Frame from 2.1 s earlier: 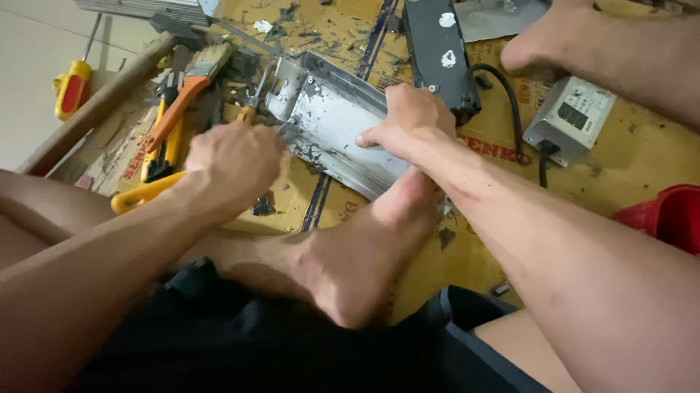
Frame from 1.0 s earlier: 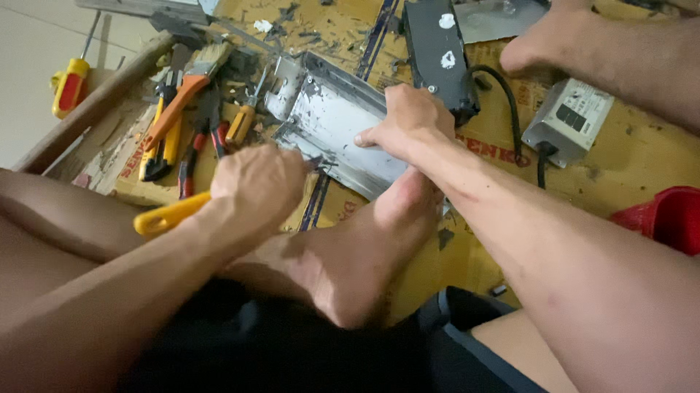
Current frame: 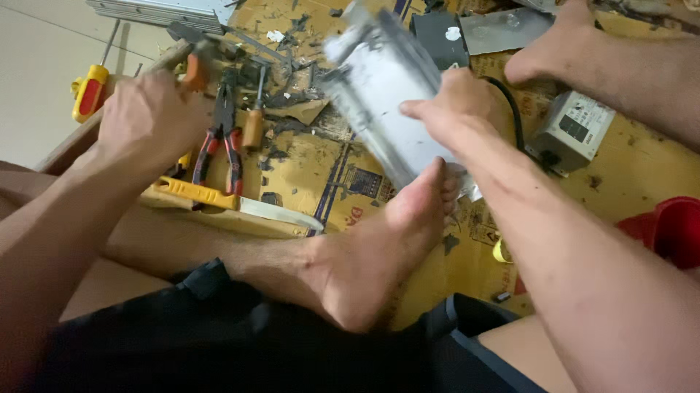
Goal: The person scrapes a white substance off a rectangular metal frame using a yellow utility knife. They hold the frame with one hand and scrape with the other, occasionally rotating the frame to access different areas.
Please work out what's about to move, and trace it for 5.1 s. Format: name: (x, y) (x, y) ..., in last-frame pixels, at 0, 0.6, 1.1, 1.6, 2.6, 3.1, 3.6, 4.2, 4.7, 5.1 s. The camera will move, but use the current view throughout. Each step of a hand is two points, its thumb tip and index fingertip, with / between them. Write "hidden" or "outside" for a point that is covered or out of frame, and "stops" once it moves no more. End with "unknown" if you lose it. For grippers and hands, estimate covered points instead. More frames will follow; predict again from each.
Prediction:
rectangular metal frame: (396, 104) (401, 115) (400, 117) (400, 121) (398, 125) (394, 130) (396, 131) (393, 130) (401, 107) (384, 88)
yellow-handled knife: (235, 203) (235, 203) (235, 203) (235, 203) (235, 203) (235, 203) (235, 203) (235, 203) (235, 203) (220, 167)
orange-handled paintbrush: (194, 74) (359, 133) (360, 132) (300, 62) (301, 75) (400, 125) (347, 88) (352, 116) (252, 119) (252, 101)
left hand: (186, 87)/(180, 122) (341, 126)/(348, 152) (364, 131)/(367, 140) (293, 46)/(292, 87) (292, 99)/(300, 89) (363, 146)/(392, 120) (313, 108)/(347, 84) (324, 124)/(353, 116) (230, 156)/(255, 158) (241, 182)/(255, 171)
right hand: (397, 110)/(431, 107) (405, 120)/(435, 103) (405, 122)/(432, 107) (407, 122)/(438, 112) (403, 131)/(439, 112) (414, 149)/(413, 125) (400, 141)/(439, 109) (398, 143)/(428, 118) (409, 104)/(454, 82) (408, 86)/(403, 95)

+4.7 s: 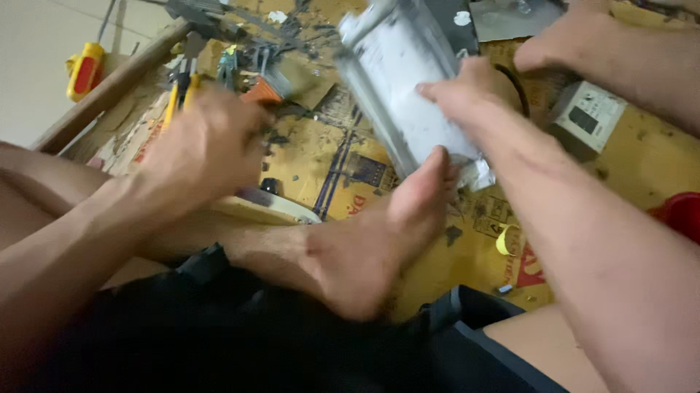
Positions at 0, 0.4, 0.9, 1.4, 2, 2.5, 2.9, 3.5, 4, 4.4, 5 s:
rectangular metal frame: (410, 93) (393, 72) (272, 122) (281, 114) (234, 130) (242, 121) (247, 119) (240, 117) (242, 118) (236, 117) (239, 111)
yellow-handled knife: (243, 194) (222, 148) (192, 83) (220, 140) (217, 144) (172, 166) (141, 155) (211, 167) (209, 169) (197, 149) (212, 169)
orange-handled paintbrush: (258, 94) (269, 66) stops
left hand: (233, 138)/(258, 141) (243, 166)/(257, 155) (251, 51)/(247, 104) (265, 133)/(261, 138) (291, 125)/(285, 133) (225, 144)/(222, 163) (194, 130)/(184, 137) (297, 133)/(278, 160) (302, 144)/(279, 161) (285, 141)/(269, 160) (293, 130)/(271, 149)
right hand: (419, 90)/(466, 68) (419, 70)/(412, 80) (320, 113)/(332, 156) (371, 112)/(379, 110) (369, 121)/(385, 116) (332, 156)/(353, 134) (338, 155)/(355, 133) (338, 160)/(355, 130) stops

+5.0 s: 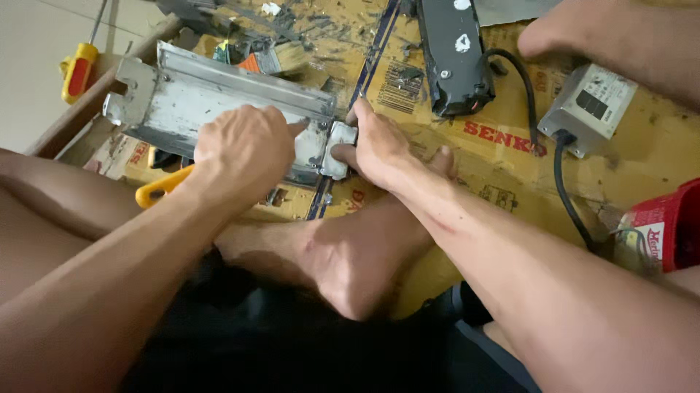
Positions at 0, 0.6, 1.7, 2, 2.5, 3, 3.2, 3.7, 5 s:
rectangular metal frame: (230, 111) (230, 111) (231, 111) (230, 111) (230, 111) (229, 111) (231, 109) (234, 105) (234, 92)
yellow-handled knife: (199, 171) (208, 186) (206, 165) (222, 172) (208, 157) (212, 164) hidden hidden hidden
left hand: (285, 128)/(264, 149) (283, 132)/(278, 158) (299, 123)/(289, 139) (294, 133)/(288, 144) (301, 133)/(295, 147) (299, 135)/(293, 151) (303, 132)/(298, 141) (312, 121)/(296, 121) (319, 130)/(309, 137)
right hand: (334, 158)/(351, 126) (332, 157)/(349, 126) (332, 157)/(349, 125) (332, 155)/(348, 126) (334, 155)/(351, 125) (333, 154)/(348, 126) (332, 153)/(349, 123) (331, 154)/(348, 126) (328, 132)/(354, 125)

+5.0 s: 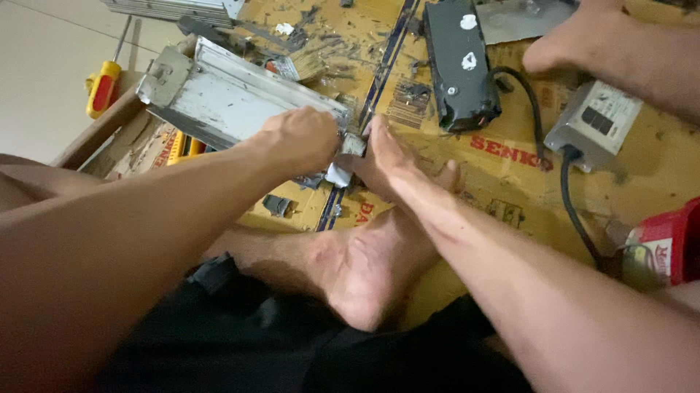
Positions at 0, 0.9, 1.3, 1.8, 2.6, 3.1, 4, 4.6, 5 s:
rectangular metal frame: (247, 109) (248, 114) (246, 112) (247, 116) (259, 120) (252, 121) (372, 122) (364, 111) (393, 102)
yellow-handled knife: hidden (241, 185) (242, 170) hidden hidden hidden hidden (195, 134) (195, 134)
orange-handled paintbrush: (276, 67) (276, 67) (276, 67) (276, 67) (276, 67) (276, 67) (271, 85) (267, 49) (261, 51)
left hand: (327, 144)/(318, 150) (322, 153)/(317, 156) (315, 161)/(311, 163) (314, 133)/(307, 143) (220, 134)/(221, 114) (182, 97)/(175, 92) (245, 107)/(222, 100) (279, 41)/(261, 89) (257, 64)/(262, 85)
right hand: (337, 146)/(362, 139) (345, 162)/(369, 139) (344, 162)/(367, 139) (344, 165)/(367, 139) (341, 160)/(371, 140) (351, 124)/(351, 128) (394, 113)/(409, 94) (389, 83)/(385, 56) (412, 56)/(379, 12)

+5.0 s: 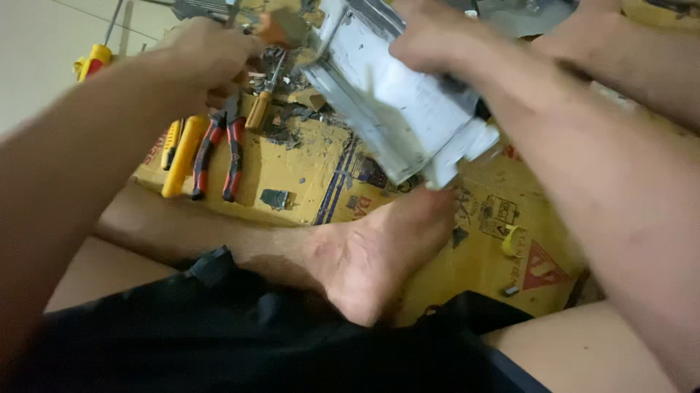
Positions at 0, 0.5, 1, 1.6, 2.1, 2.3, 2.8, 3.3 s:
rectangular metal frame: (394, 93) (432, 109) (428, 111) (417, 131) (425, 137) stops
yellow-handled knife: (199, 118) (199, 118) (218, 171) (288, 210) (296, 222) (292, 232) (301, 241) (303, 235)
orange-handled paintbrush: (262, 33) (247, 45) (280, 77) stops
left hand: (257, 47)/(261, 69) (275, 40)/(201, 20) (297, 149)/(287, 162) (312, 176)/(322, 189) (324, 184)/(336, 195) (339, 175)/(333, 204) (315, 226)/(323, 192) (340, 169)/(330, 192)
right hand: (416, 46)/outside (456, 69)/(421, 61) (385, 102)/(411, 41) (355, 160)/(395, 72) (359, 181)/(398, 66) (360, 181)/(395, 67) (371, 179)/(394, 74) (373, 179)/(395, 74)

